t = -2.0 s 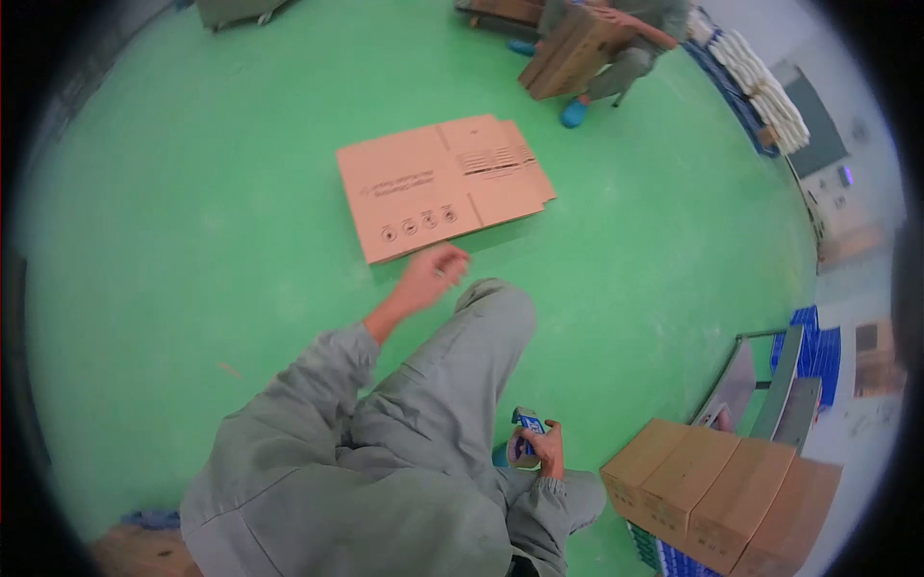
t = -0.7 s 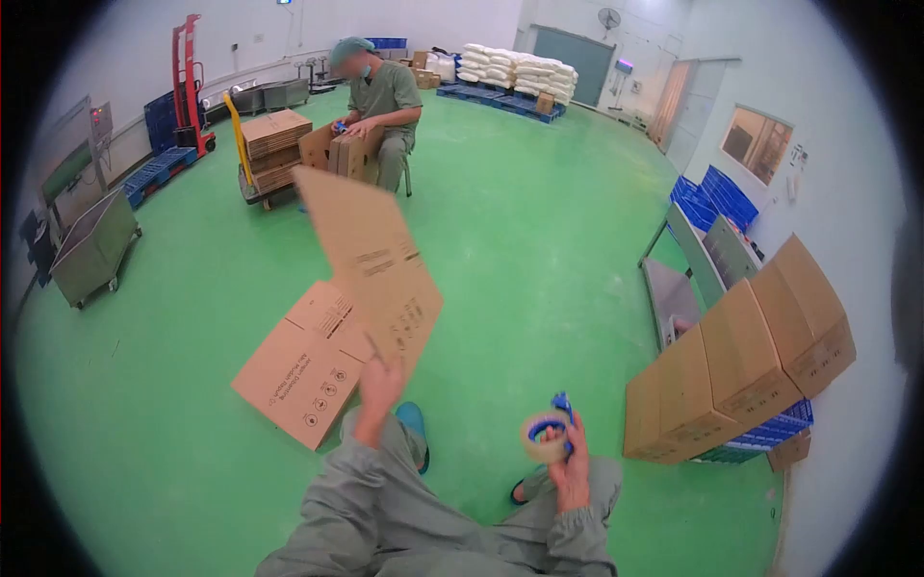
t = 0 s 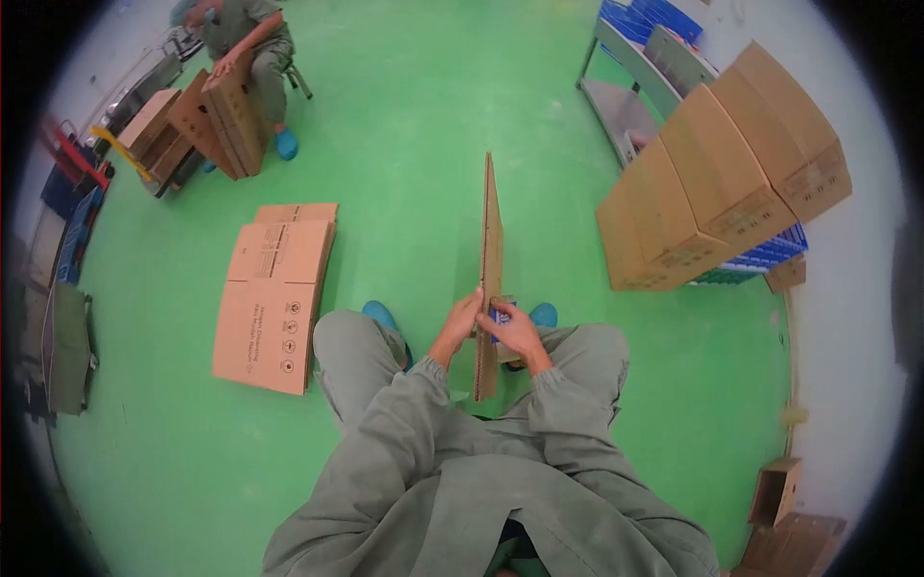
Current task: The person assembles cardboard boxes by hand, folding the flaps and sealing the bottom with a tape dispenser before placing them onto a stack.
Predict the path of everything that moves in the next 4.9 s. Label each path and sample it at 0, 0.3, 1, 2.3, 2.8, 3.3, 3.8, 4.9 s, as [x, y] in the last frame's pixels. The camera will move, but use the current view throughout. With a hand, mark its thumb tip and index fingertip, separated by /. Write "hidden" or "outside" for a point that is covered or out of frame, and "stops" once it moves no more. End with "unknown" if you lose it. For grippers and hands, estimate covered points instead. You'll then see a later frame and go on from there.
blue tape dispenser: [504, 326] [531, 336] [569, 253] [535, 230] [492, 267] [485, 255] [472, 284] [440, 243]
printed cardboard box: [489, 271] [517, 276] [492, 271] [463, 267] [448, 287] [458, 271] [454, 273] [448, 260]
left hand: [478, 287]/[483, 294] [533, 260]/[510, 263] [429, 347]/[426, 309] [464, 242]/[433, 203] [460, 313]/[445, 266] [428, 242]/[413, 216] [450, 245]/[441, 222] [409, 182]/[407, 188]
right hand: [480, 316]/[497, 307] [511, 333]/[527, 327] [546, 258]/[557, 245] [518, 247]/[519, 236] [479, 289]/[477, 276] [480, 278]/[467, 260] [474, 302]/[480, 262] [438, 255]/[446, 229]

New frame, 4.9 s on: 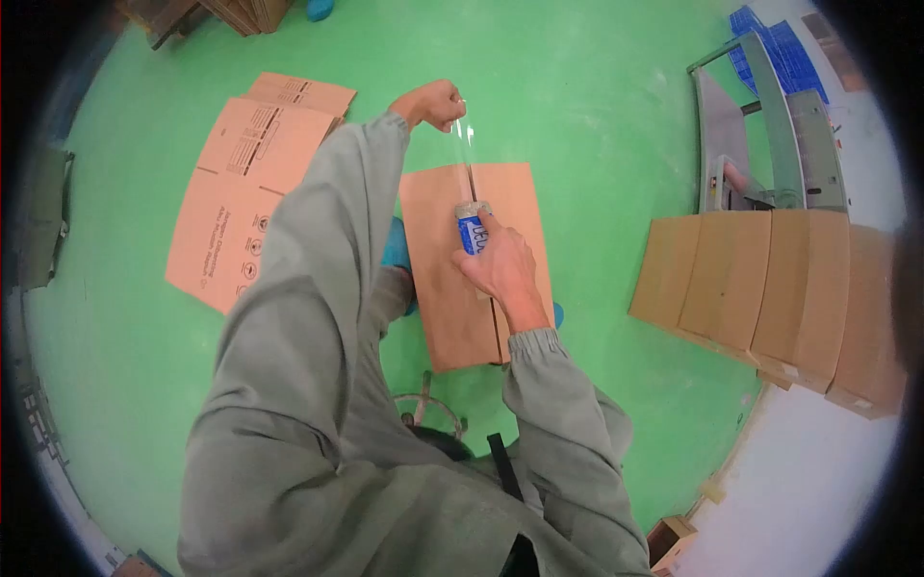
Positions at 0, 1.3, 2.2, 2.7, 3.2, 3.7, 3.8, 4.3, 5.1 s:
blue tape dispenser: [474, 235] [472, 212] [492, 334] [492, 345] [494, 375] [481, 329] [478, 326] hidden hidden
printed cardboard box: [475, 265] [475, 255] [480, 274] [480, 250] [483, 247] [470, 215] [471, 213] [468, 220] [646, 205]
left hand: [460, 112]/[453, 117] [483, 146]/[464, 164] [500, 273]/[512, 240] [491, 245]/[503, 215] [500, 257]/[507, 211] [496, 315]/[507, 267] [498, 311]/[509, 268] [504, 303]/[513, 266] [620, 121]/[605, 53]
right hand: [464, 256]/[488, 213] [460, 226]/[482, 196] [480, 337]/[493, 304] [482, 369]/[497, 324] [481, 398]/[504, 356] [467, 346]/[484, 313] [465, 342]/[479, 311] [457, 322]/[467, 307] [594, 356]/[620, 349]

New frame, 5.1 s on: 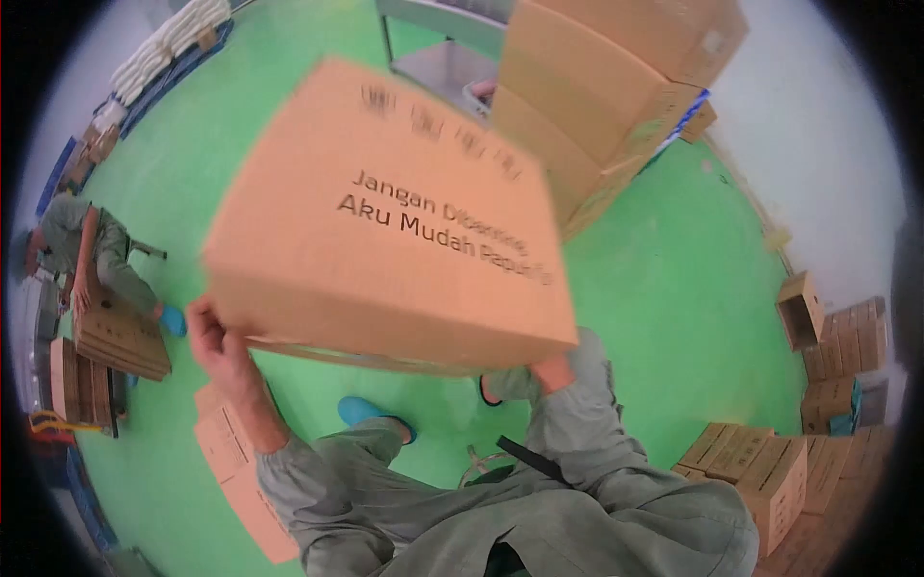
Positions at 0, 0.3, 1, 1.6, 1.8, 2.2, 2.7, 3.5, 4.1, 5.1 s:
blue tape dispenser: hidden hidden [635, 385] [616, 377] [633, 361] [638, 362] [626, 362] [598, 362] [479, 404] [486, 318]
printed cardboard box: [393, 231] [637, 201] [619, 292] [613, 289] [614, 277] [629, 271] stops
printed cardboard box: [238, 469] [238, 469] [238, 469] [238, 469] [238, 469] [238, 469] [260, 480] [281, 544] [423, 391] [451, 402]
left hand: [235, 317]/[219, 292] [547, 349]/[512, 225] [475, 338]/[457, 316] [332, 459]/[325, 447] [332, 472]/[321, 459] [310, 515]/[312, 511] [346, 529]/[349, 534] [316, 562]/[316, 549] [488, 445]/[474, 434] [447, 477]/[422, 462]
right hand: [504, 326]/[517, 298] [693, 351]/[712, 334] [625, 391]/[648, 362] [623, 345]/[622, 351] [632, 328]/[629, 334] [635, 339]/[637, 340] [582, 416]/[586, 411] [594, 371]/[590, 342] [465, 409]/[460, 394] [477, 347]/[472, 318]

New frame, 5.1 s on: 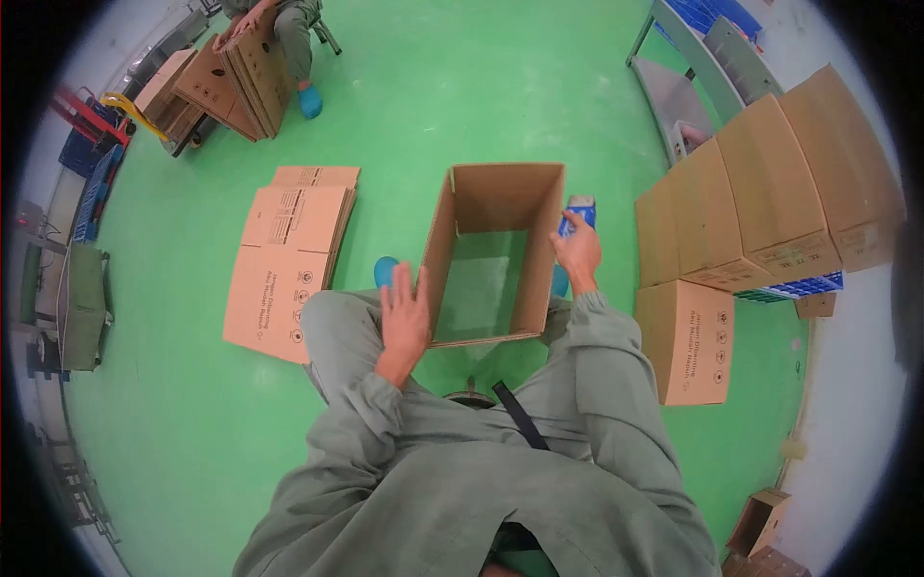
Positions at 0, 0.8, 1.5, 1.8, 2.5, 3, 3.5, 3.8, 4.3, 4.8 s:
blue tape dispenser: [577, 221] [520, 191] [511, 199] [509, 207] [487, 213] [451, 264] [467, 281] [455, 247] [432, 218] [433, 224]
printed cardboard box: [494, 255] [449, 240] [435, 261] [430, 256] [446, 243] [444, 249] [445, 247] [445, 247] [462, 267] [452, 257]
left hand: [430, 307]/[428, 271] [479, 280]/[462, 254] [460, 289]/[449, 238] [380, 253]/[378, 219] [446, 218]/[445, 181] [448, 217]/[445, 189] [461, 251]/[464, 266] [425, 173]/[424, 179] [425, 200]/[420, 204] [439, 186]/[421, 207]
right hand: [553, 233]/[567, 213] [507, 219]/[506, 195] [481, 223]/[484, 198] [471, 234]/[477, 214] [477, 224]/[477, 208] [451, 284]/[458, 244] [463, 307]/[468, 262] [450, 273]/[460, 235] [425, 229]/[439, 210] [424, 227]/[431, 212]

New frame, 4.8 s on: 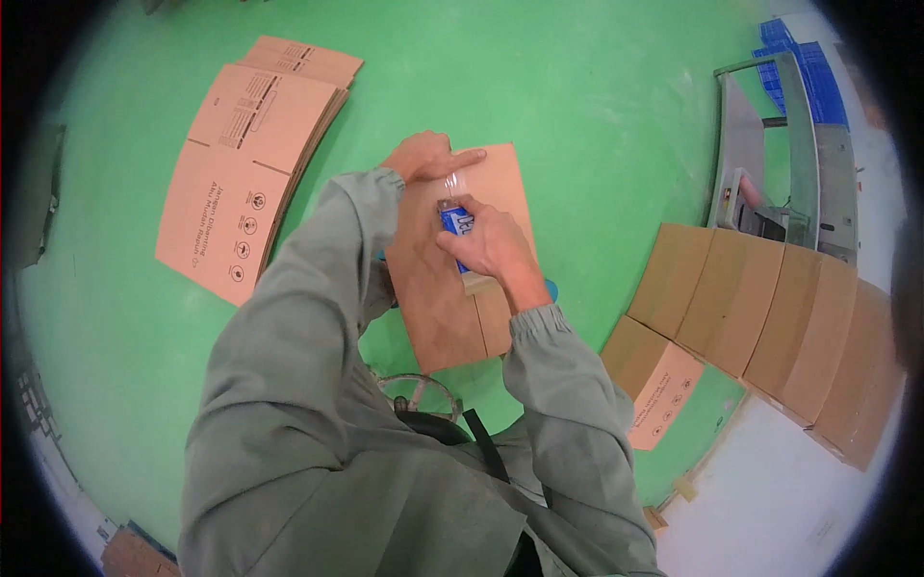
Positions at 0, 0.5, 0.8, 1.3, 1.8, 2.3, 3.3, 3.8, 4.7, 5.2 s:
blue tape dispenser: [461, 231] [487, 371] [490, 373] [490, 346] [508, 312] [487, 338] hidden hidden [541, 475] hidden
printed cardboard box: [462, 257] [461, 262] [460, 255] [458, 183] [444, 188] [454, 213] [678, 452] [599, 480] [681, 404] [681, 404]
left hand: [480, 156]/[440, 167] [488, 275]/[496, 232] [446, 376]/[480, 312] [440, 297]/[490, 232] [464, 315]/[505, 259] [440, 141]/[406, 126] [693, 530]/[714, 500] [659, 502]/[667, 487] [228, 313]/[238, 310] [241, 313]/[235, 323]
right hand: [447, 238]/[460, 204] [475, 385]/[488, 344] [480, 383]/[489, 340] [480, 358]/[494, 318] [464, 306]/[475, 291] [467, 306]/[475, 284] [557, 491]/[571, 483] [544, 527]/[552, 527] [554, 455]/[570, 458] [538, 435]/[554, 428]

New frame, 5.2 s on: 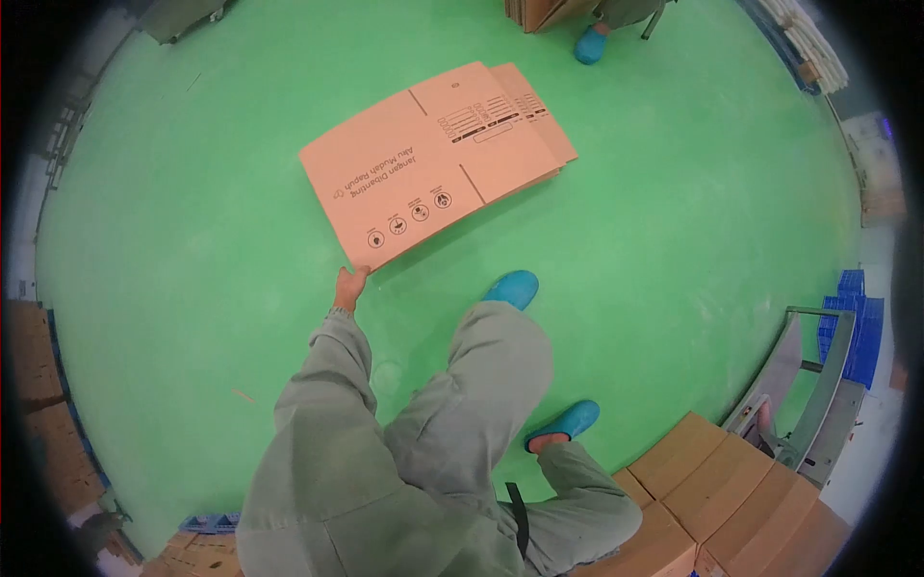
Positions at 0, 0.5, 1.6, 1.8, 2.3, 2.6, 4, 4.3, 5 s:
blue tape dispenser: hidden hidden [565, 463] [563, 472] [646, 490] [653, 441] [625, 418] [608, 407] [570, 439]
printed cardboard box: [430, 162] [425, 171] [577, 377] [583, 386] [597, 387] [574, 356] [532, 355] [538, 367] [545, 363]
left hand: [368, 269]/[346, 271] [358, 250]/[365, 257] [613, 398]/[606, 382] [621, 408]/[615, 388] [547, 424]/[562, 401] [535, 485]/[544, 464] [543, 417]/[563, 392] [554, 390]/[592, 347] [591, 377]/[615, 356]
right hand: [540, 524]/[550, 525] [616, 528]/[626, 522] [538, 468]/[562, 450] [546, 470]/[567, 453] [621, 484]/[643, 479] [631, 440]/[655, 431] [594, 425]/[618, 416] [574, 416]/[596, 405] [547, 460]/[577, 432]

